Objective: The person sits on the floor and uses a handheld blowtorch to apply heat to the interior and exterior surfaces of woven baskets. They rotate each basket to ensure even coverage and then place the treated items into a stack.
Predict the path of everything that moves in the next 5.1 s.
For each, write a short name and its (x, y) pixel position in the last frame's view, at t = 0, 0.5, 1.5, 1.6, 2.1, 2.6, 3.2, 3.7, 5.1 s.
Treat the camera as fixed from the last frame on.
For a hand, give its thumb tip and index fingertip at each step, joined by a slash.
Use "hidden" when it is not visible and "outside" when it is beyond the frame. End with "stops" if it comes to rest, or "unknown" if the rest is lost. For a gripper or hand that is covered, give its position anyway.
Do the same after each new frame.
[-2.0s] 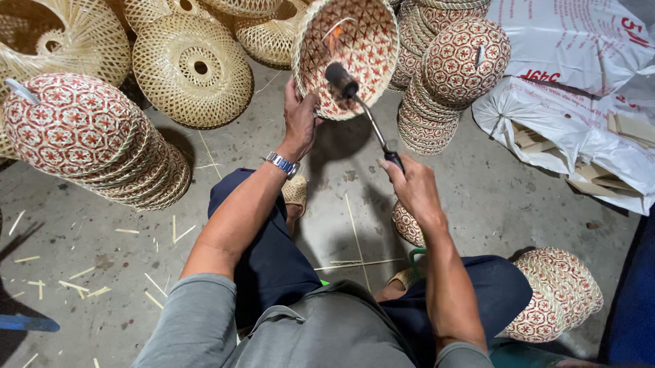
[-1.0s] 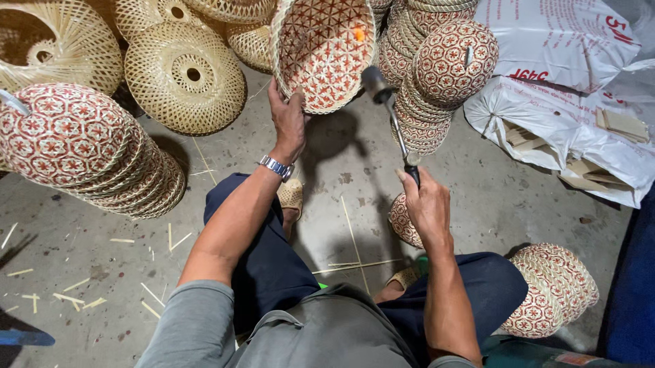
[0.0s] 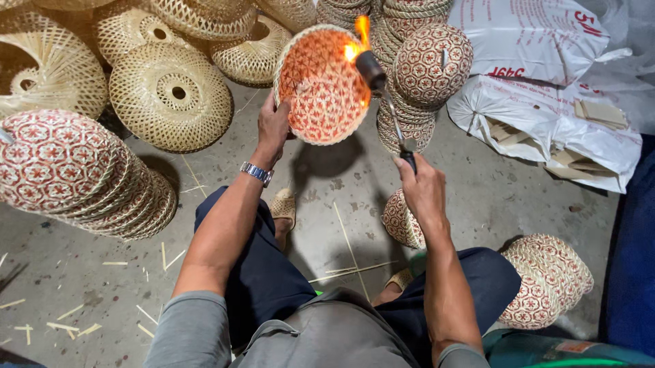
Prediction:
gas blowtorch with green hose: (395, 123) (394, 175) (458, 149) (461, 144) (462, 150) (474, 151) (452, 156) (388, 139) (389, 143)
red-patterned woven basket: (323, 85) (300, 86) (284, 86) (285, 82) (302, 79) (346, 160) (294, 89) (288, 86) (275, 83)
left hand: (288, 99)/(287, 85) (255, 86)/(259, 96) (234, 98)/(232, 103) (235, 98)/(232, 104) (262, 92)/(256, 60) (315, 186)/(320, 153) (293, 92)/(291, 85) (247, 74)/(254, 80) (215, 75)/(232, 66)
right hand: (398, 158)/(403, 163) (407, 204)/(408, 220) (458, 176)/(451, 189) (461, 177)/(453, 186) (461, 183)/(453, 192) (472, 186)/(462, 193) (448, 190)/(441, 200) (408, 172)/(411, 188) (408, 179)/(411, 194)

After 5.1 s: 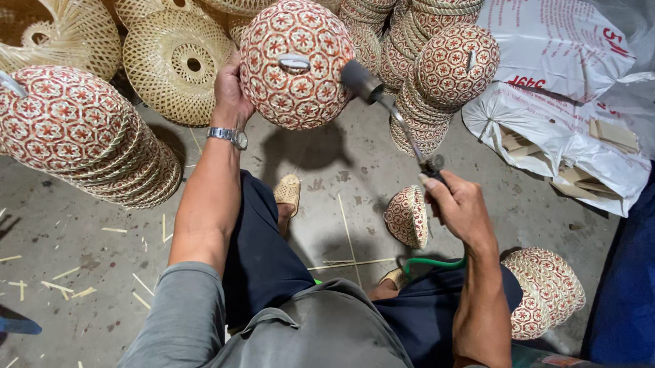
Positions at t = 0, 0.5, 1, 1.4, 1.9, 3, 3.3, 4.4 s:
gas blowtorch with green hose: (411, 141) (389, 163) (393, 165) (405, 153) (400, 156) (392, 134) (384, 131) (389, 149)
red-patterned woven basket: (297, 64) (293, 64) (291, 66) (293, 70) (303, 84) (316, 91) (301, 84) (285, 53)
left hand: (235, 49)/(254, 41) (233, 55)/(256, 48) (234, 48)/(252, 52) (249, 52)/(255, 70) (269, 59)/(271, 72) (294, 79)/(302, 81) (273, 73)/(281, 69) (237, 62)/(245, 45)
right hand: (427, 180)/(427, 196) (405, 195)/(406, 209) (409, 197)/(408, 214) (421, 188)/(420, 206) (418, 185)/(421, 205) (411, 167)/(417, 170) (402, 169)/(407, 165) (410, 181)/(412, 198)

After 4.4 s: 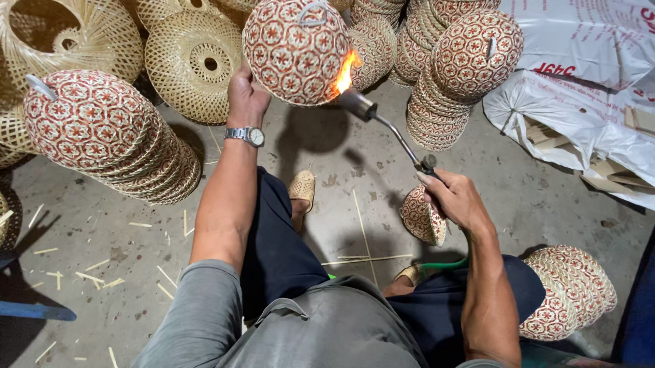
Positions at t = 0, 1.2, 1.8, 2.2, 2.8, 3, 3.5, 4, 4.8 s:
gas blowtorch with green hose: (403, 143) (488, 118) (439, 114) (429, 119) (401, 147) (398, 138) (422, 136) (393, 125) (507, 131)
red-patterned woven basket: (297, 49) (280, 31) (289, 32) (289, 31) (284, 32) (284, 37) (302, 45) (314, 80) (277, 30)
left hand: (249, 59)/(257, 43) (225, 52)/(232, 33) (230, 48)/(235, 30) (229, 47)/(234, 32) (229, 50)/(231, 34) (235, 53)/(237, 38) (242, 44)/(248, 39) (291, 64)/(297, 62) (234, 71)/(243, 52)
right hand: (425, 176)/(427, 193) (489, 159)/(478, 173) (452, 160)/(448, 180) (440, 162)/(439, 183) (422, 180)/(420, 195) (412, 178)/(414, 194) (440, 170)/(439, 187) (420, 157)/(425, 171) (506, 175)/(494, 186)

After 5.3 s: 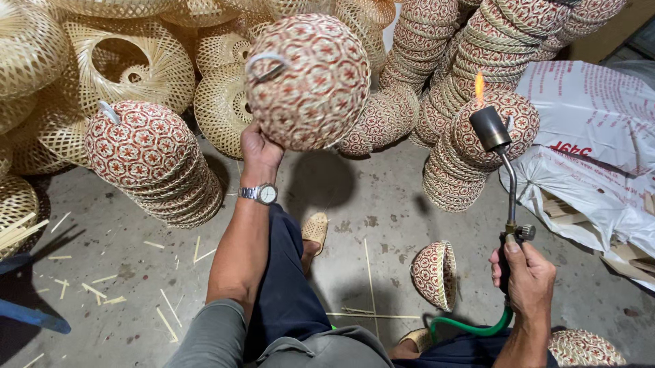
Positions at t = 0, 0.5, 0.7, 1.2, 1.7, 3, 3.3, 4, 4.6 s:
gas blowtorch with green hose: (512, 199) (406, 199) (409, 192) (459, 186) (478, 190) (456, 192) (463, 187) (539, 177) (592, 221)
red-patterned woven basket: (308, 82) (321, 96) (327, 98) (328, 107) (165, 89) hidden hidden (99, 132) (99, 132)
red-patterned woven basket: (434, 275) (434, 275) (434, 275) (434, 275) (434, 275) (434, 275) (434, 275) (434, 275) (452, 245)
left hand: (261, 112)/(271, 97) (274, 105)/(284, 101) (288, 105)/(299, 103) (274, 102)/(284, 102) (103, 110)/(104, 100) unknown
right hand: (509, 239)/(497, 248) (424, 239)/(427, 244) (426, 236)/(424, 232) (474, 218)/(473, 238) (485, 230)/(481, 244) (468, 228)/(466, 240) (474, 225)/(471, 241) (525, 219)/(525, 233) (564, 252)/(556, 261)

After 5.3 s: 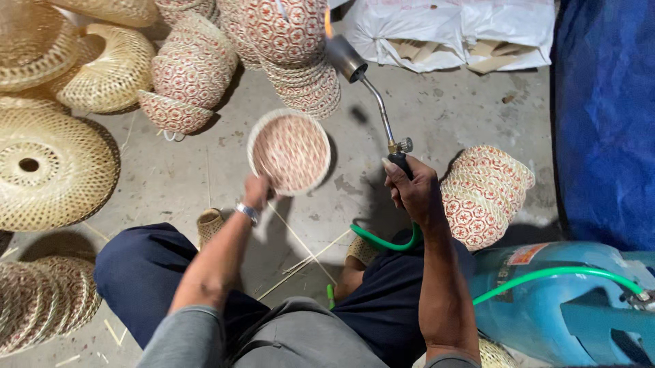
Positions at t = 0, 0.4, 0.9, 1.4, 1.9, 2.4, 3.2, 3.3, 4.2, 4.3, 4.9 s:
gas blowtorch with green hose: (387, 123) (331, 140) (313, 137) (313, 120) (320, 114) (314, 105) (300, 114) (297, 122) (323, 63) (328, 61) (330, 98)
red-patterned woven basket: (290, 152) (208, 71) (188, 77) (197, 80) (213, 86) (226, 88) (226, 84) (227, 85) (246, 87) (255, 91) (288, 169)
left hand: (269, 175)/(272, 176) (193, 109)/(189, 91) (172, 114)/(161, 94) (172, 106)/(173, 95) (181, 111)/(182, 107) (190, 114)/(189, 112) (192, 115)/(200, 111) (194, 112)/(198, 108) (235, 137)/(241, 118) (246, 148)/(245, 126) (249, 152)/(251, 138)
right hand: (388, 164)/(390, 178) (348, 177)/(355, 181) (335, 171)/(341, 165) (331, 156)/(342, 157) (333, 148)/(345, 152) (330, 144)/(340, 148) (313, 151)/(324, 152) (312, 155)/(324, 156) (307, 110)/(323, 126) (310, 108)/(324, 123) (329, 141)/(342, 141)

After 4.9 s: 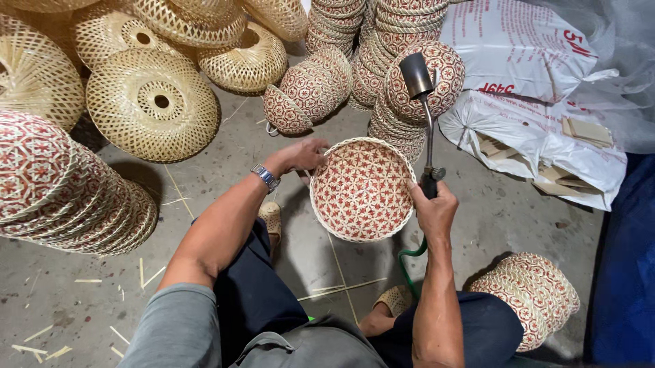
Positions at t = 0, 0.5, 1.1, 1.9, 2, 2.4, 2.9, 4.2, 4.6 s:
gas blowtorch with green hose: (430, 148) (442, 139) (371, 150) (378, 154) (373, 159) (362, 139) (368, 163) (412, 137) (403, 147)
red-patterned woven basket: (362, 189) (348, 129) (338, 96) (314, 65) (310, 58) (318, 56) (301, 49) (315, 51) (312, 60)
left hand: (333, 160)/(338, 149) (305, 126)/(308, 130) (299, 114)/(298, 105) (285, 96)/(276, 83) (282, 95)/(272, 81) (289, 99)/(275, 85) (280, 93)/(260, 84) (285, 91)/(278, 77) (275, 85)/(265, 76)
right hand: (412, 182)/(421, 187) (430, 175)/(423, 184) (375, 179)/(382, 186) (382, 188)/(389, 192) (383, 194)/(389, 200) (373, 174)/(379, 178) (378, 195)/(385, 202) (415, 171)/(416, 185) (412, 177)/(415, 190)

